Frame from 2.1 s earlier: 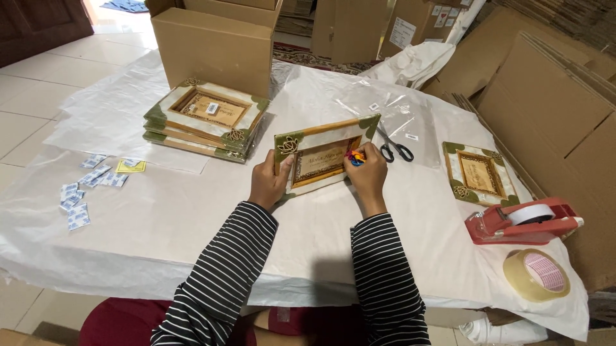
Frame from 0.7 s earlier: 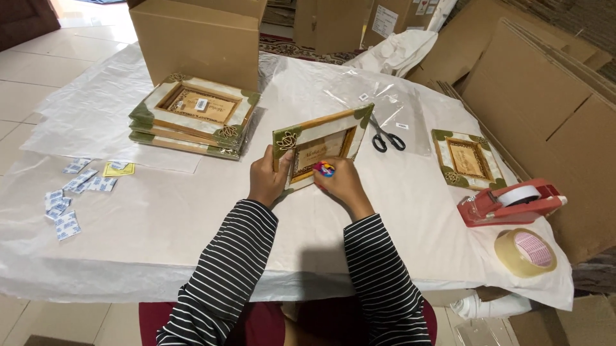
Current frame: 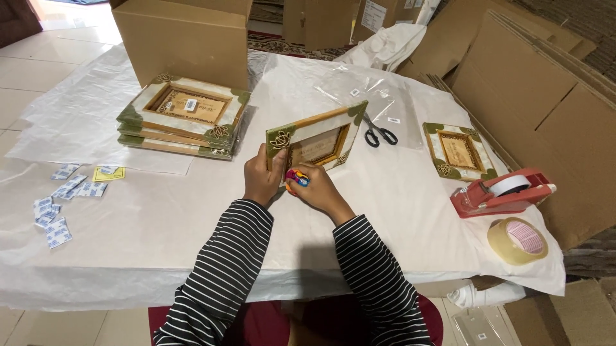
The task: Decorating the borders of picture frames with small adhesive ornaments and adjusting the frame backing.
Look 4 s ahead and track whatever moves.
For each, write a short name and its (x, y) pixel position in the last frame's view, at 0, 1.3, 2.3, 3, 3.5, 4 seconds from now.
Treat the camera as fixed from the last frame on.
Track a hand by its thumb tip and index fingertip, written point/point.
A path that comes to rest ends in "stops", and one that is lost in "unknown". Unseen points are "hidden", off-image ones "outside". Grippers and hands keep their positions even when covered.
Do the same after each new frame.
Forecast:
small multicolored cloth: (296, 178) (326, 148) (344, 139) (338, 153) (332, 162) (306, 173)
left hand: (283, 151)/(276, 156) (295, 153)/(280, 155) (286, 154)/(274, 154) (287, 155)/(274, 156) (288, 152)/(273, 157) (283, 151)/(271, 155)
right hand: (288, 183)/(286, 175) (319, 140)/(337, 138) (338, 140)/(347, 139) (334, 159)/(341, 156) (331, 164)/(331, 158) (302, 176)/(302, 166)

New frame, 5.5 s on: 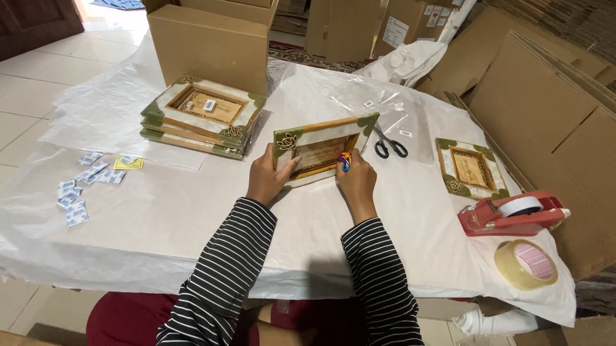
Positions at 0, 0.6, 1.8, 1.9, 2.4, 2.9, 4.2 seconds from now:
small multicolored cloth: (345, 161) (354, 141) (300, 162) (300, 163) (301, 178) (295, 184) (315, 150)
right hand: (343, 165)/(352, 156) (351, 140)/(358, 134) (297, 163)/(296, 154) (298, 164)/(297, 156) (298, 181)/(301, 173) (293, 185)/(291, 180) (317, 158)/(311, 153)

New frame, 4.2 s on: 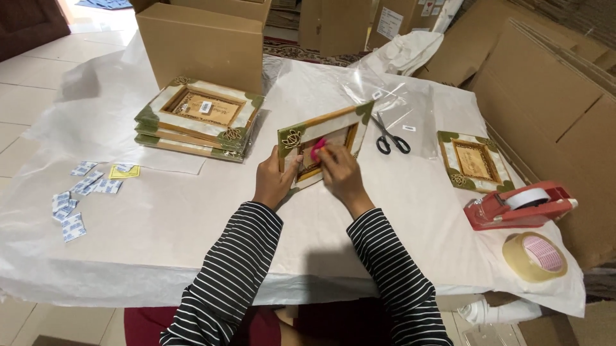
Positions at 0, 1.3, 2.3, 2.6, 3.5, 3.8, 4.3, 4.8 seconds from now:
small multicolored cloth: (319, 150) (309, 182) (344, 138) (346, 136) (307, 175) (312, 168) (346, 147) (361, 139)
left hand: (300, 155)/(291, 157) (305, 158)/(292, 154) (302, 154)/(290, 154) (302, 153)/(292, 151) (301, 155)/(287, 149) (300, 155)/(286, 145) (303, 157)/(292, 151) (307, 160)/(296, 160)
right hand: (322, 157)/(315, 153) (304, 179)/(303, 178) (345, 143)/(344, 140) (347, 133)/(347, 128) (298, 176)/(299, 172) (310, 176)/(310, 172) (343, 154)/(346, 150) (359, 140)/(363, 137)

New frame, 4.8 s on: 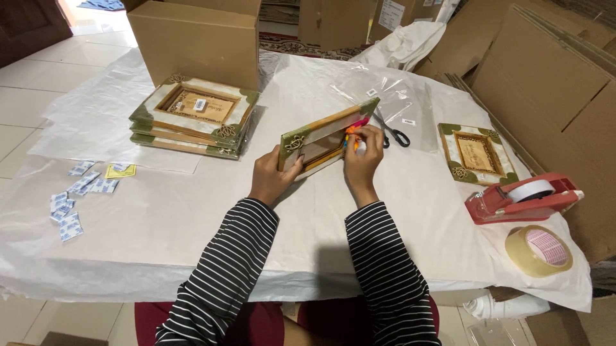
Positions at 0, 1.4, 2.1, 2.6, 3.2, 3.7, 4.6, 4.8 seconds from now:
green and white picture frame with gold trim: (326, 144) (328, 145) (327, 146) (332, 146) (332, 146) (340, 145) (345, 148) (350, 152)
small multicolored cloth: (355, 135) (343, 125) (338, 131) (355, 125) (360, 123) (339, 138) (401, 122) (397, 128)
left hand: (300, 157)/(288, 158) (306, 160)/(288, 160) (309, 166)/(292, 163) (311, 168)/(294, 164) (311, 167)/(293, 165) (319, 163)/(298, 163) (314, 171)/(295, 181) (320, 173)/(307, 171)
right hand: (353, 135)/(356, 133) (352, 134)/(341, 122) (347, 139)/(336, 128) (365, 135)/(355, 123) (368, 135)/(360, 120) (346, 143)/(337, 130) (407, 126)/(400, 115) (403, 132)/(401, 117)

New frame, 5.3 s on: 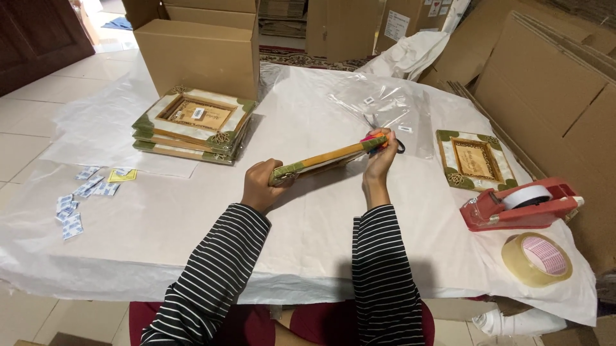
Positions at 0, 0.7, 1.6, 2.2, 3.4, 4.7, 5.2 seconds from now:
green and white picture frame with gold trim: (327, 160) (327, 163) (326, 165) (309, 155) (305, 156) (338, 167) (340, 170)
small multicolored cloth: (375, 141) (375, 143) (378, 145) hidden (326, 163) (361, 152) (316, 187)
left hand: (298, 178)/(282, 171) (299, 179)/(281, 174) (290, 173)/(274, 165) (265, 146)/(262, 141) (282, 162)/(273, 131) (305, 200)/(313, 171) (302, 208)/(316, 180)
right hand: (394, 133)/(374, 134) (390, 132)/(374, 140) (409, 141)/(371, 147) (329, 148)/(350, 148) (325, 170)/(332, 161) (356, 150)/(381, 121) (310, 192)/(307, 167)

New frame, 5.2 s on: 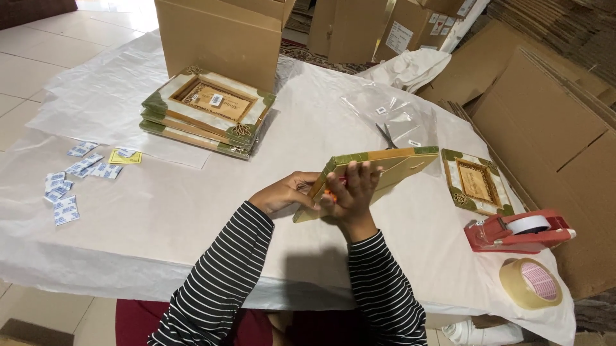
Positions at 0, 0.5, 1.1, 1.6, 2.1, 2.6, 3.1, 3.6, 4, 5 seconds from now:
green and white picture frame with gold trim: (364, 179) (362, 182) (361, 179) (359, 176) (351, 167) (346, 166) (349, 167) (344, 165) (339, 162) (334, 161)
small multicolored cloth: (333, 192) (370, 179) (366, 174) (399, 160) (379, 158) (360, 156) (318, 185) (316, 172) (336, 162) (314, 169)
left hand: (320, 213)/(337, 186) (322, 219)/(340, 191) (319, 213)/(336, 184) (318, 208)/(332, 181) (314, 192)/(327, 165) (311, 187)/(323, 161) (315, 190)/(329, 159) (311, 183)/(320, 159) (309, 177)/(316, 148) (305, 173)/(312, 143)
right hand: (324, 196)/(328, 171) (369, 183)/(393, 155) (364, 178)/(378, 152) (397, 168)/(424, 143) (312, 181)/(310, 158) (358, 165)/(369, 137) (313, 185)/(322, 151) (308, 182)/(315, 151) (341, 162)/(351, 136) (314, 171)/(320, 145)

